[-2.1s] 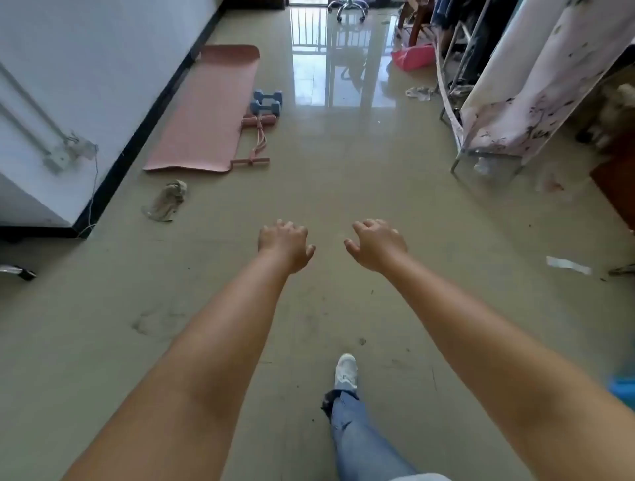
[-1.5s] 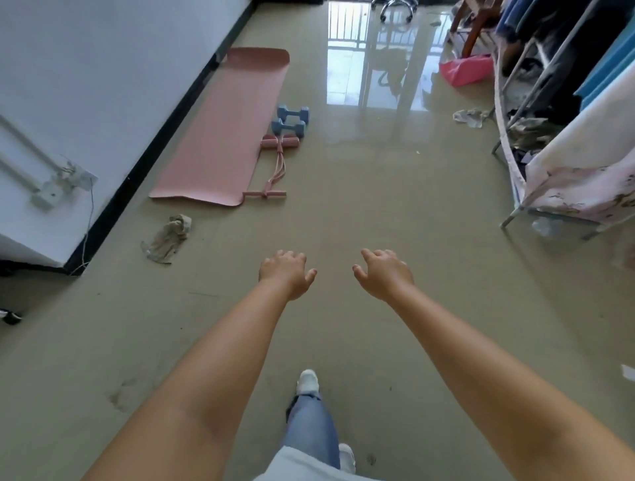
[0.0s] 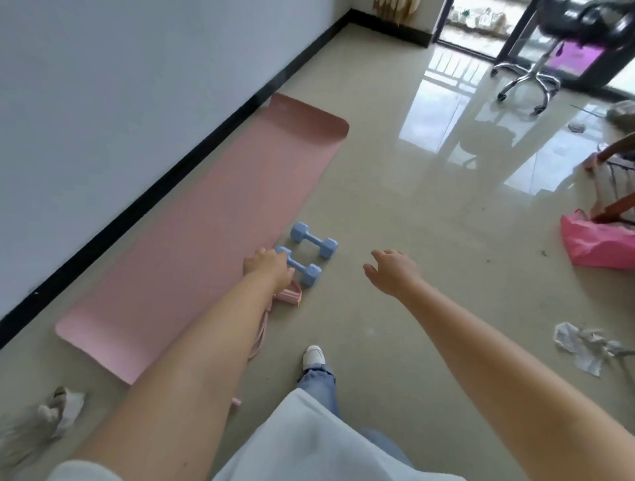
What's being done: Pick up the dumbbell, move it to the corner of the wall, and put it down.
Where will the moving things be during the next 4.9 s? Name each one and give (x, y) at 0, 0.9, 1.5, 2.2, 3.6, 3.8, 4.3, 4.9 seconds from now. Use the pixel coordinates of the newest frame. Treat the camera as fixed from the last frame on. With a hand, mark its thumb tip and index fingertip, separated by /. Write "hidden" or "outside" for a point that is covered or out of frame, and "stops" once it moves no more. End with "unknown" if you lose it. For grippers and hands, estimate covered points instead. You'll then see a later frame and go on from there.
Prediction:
blue dumbbell: (297, 266) (297, 266) (297, 266) (296, 263) (405, 80) (416, 66) (412, 14) outside
blue dumbbell: (314, 240) (314, 240) (314, 240) (322, 239) (469, 86) (479, 65) (462, 15) outside
left hand: (290, 266)/(281, 257) (298, 203)/(291, 211) (300, 259)/(294, 268) (296, 256)/(291, 265) (414, 73)/(403, 76) (424, 58)/(413, 61) (418, 6)/(410, 10) outside
right hand: (367, 262)/(374, 255) (327, 189)/(328, 192) (311, 240)/(316, 238) (318, 242)/(320, 240) (464, 89)/(470, 80) (475, 68)/(480, 59) (458, 19)/(462, 10) outside

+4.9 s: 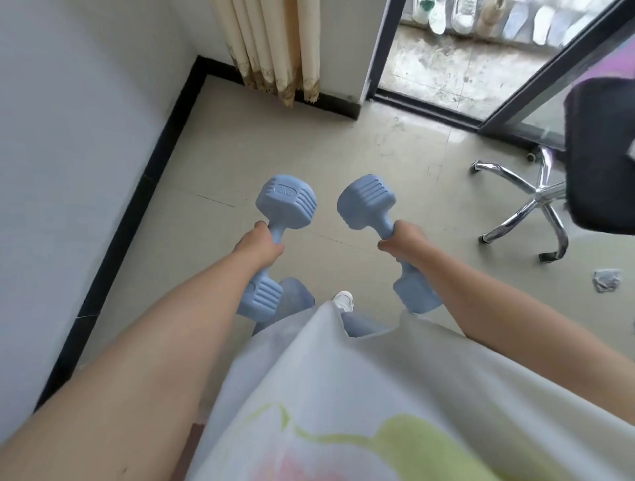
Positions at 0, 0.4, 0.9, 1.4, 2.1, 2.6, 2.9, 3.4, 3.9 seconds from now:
blue dumbbell: (273, 243) (255, 119) (275, 109) (300, 140) (297, 143) (298, 141) (299, 140) (320, 133) (320, 131)
blue dumbbell: (391, 243) (359, 132) (338, 122) (347, 133) (332, 119) (328, 118) stops
left hand: (278, 243)/(261, 232) (262, 129)/(249, 125) (277, 122)/(273, 118) (301, 147)/(301, 140) (296, 149)/(300, 145) (297, 146)/(300, 144) (299, 147)/(301, 142) (320, 138)/(322, 133) (319, 137)/(321, 132)
right hand: (385, 245)/(393, 244) (356, 141)/(361, 133) (339, 129)/(340, 123) (346, 137)/(347, 134) (329, 119)/(328, 114) (326, 117)/(325, 111) (341, 116)/(340, 112) (348, 136)/(346, 131) (348, 134)/(345, 131)

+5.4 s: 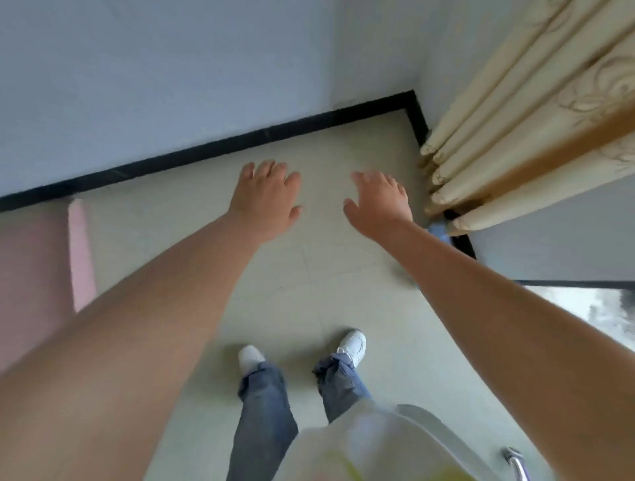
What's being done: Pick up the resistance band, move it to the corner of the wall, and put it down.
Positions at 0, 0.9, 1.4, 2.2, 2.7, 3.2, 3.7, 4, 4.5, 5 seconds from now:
left hand: (298, 203)/(290, 172) outside outside outside outside outside outside outside outside outside
right hand: (349, 198)/(352, 176) outside outside outside outside outside outside outside outside outside

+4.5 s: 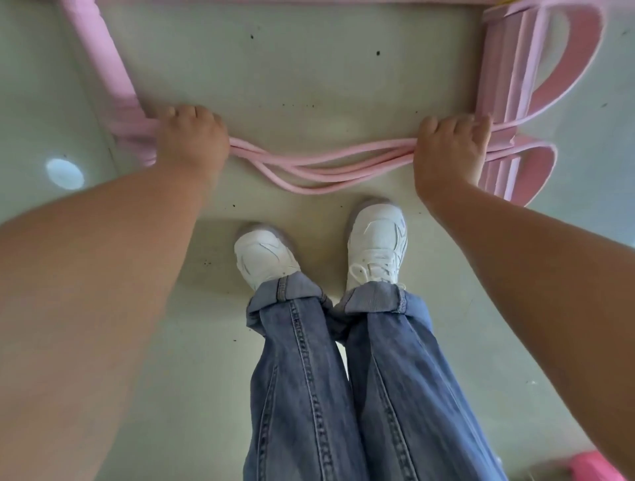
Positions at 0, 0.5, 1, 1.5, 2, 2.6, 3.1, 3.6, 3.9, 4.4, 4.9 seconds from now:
pink pedal resistance band: (327, 165) (398, 179) hidden hidden hidden hidden hidden hidden hidden hidden outside
left hand: (212, 121)/(193, 115) (286, 183)/(290, 168) unknown
right hand: (449, 156)/(445, 127) (527, 168)/(533, 107) unknown

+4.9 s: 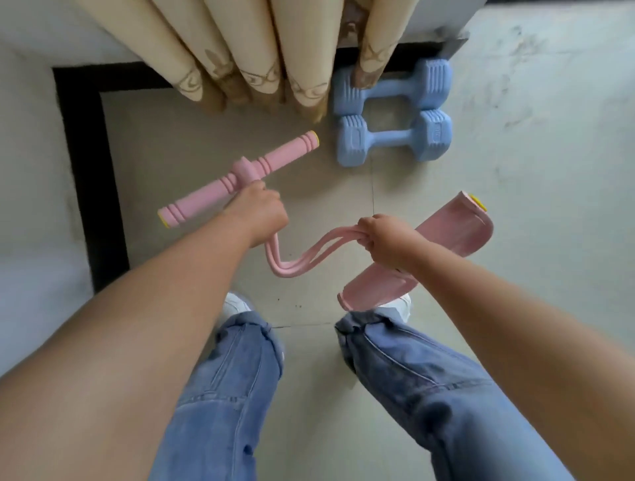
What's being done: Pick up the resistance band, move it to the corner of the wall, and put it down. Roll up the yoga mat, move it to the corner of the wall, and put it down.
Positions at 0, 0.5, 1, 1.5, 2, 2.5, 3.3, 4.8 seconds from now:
pink pedal resistance band: (313, 256) (300, 197) (298, 201) (290, 165) (290, 163) (293, 162) (279, 172) (279, 172)
left hand: (266, 216)/(271, 222) (279, 150)/(271, 154) (267, 151)/(274, 142) (249, 147)/(247, 155) (263, 165)/(250, 159) (265, 162)/(252, 157) (186, 171)/(176, 149) unknown
right hand: (364, 235)/(362, 231) (325, 186)/(328, 182) (332, 211)/(333, 202) (303, 157)/(306, 150) (314, 152)/(320, 135) (307, 158)/(313, 143) (260, 168)/(265, 137) unknown

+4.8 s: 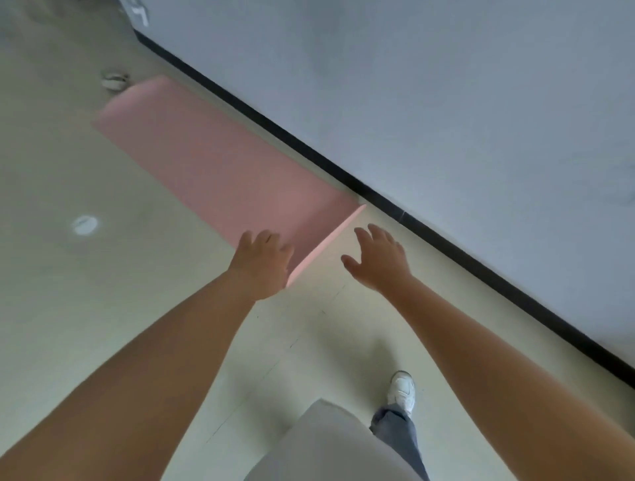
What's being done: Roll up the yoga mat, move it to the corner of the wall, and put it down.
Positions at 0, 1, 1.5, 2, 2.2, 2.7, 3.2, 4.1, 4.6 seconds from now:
pink yoga mat: (226, 169) (226, 169) (226, 169) (226, 169) (226, 169) (289, 218) (282, 214) stops
left hand: (284, 261)/(285, 243) (170, 85)/(176, 81) (227, 120)/(239, 120) (260, 211)/(268, 211) (274, 229)/(282, 229) (273, 237)/(280, 234) (282, 231)/(288, 230) (283, 236)/(287, 235) (278, 231)/(278, 233)
right hand: (341, 255)/(355, 225) (218, 87)/(236, 78) (251, 152)/(272, 157) (277, 236)/(287, 242) (297, 249)/(301, 255) (285, 253)/(294, 265) (274, 247)/(289, 250) (277, 243)/(290, 249) (277, 246)/(281, 246)

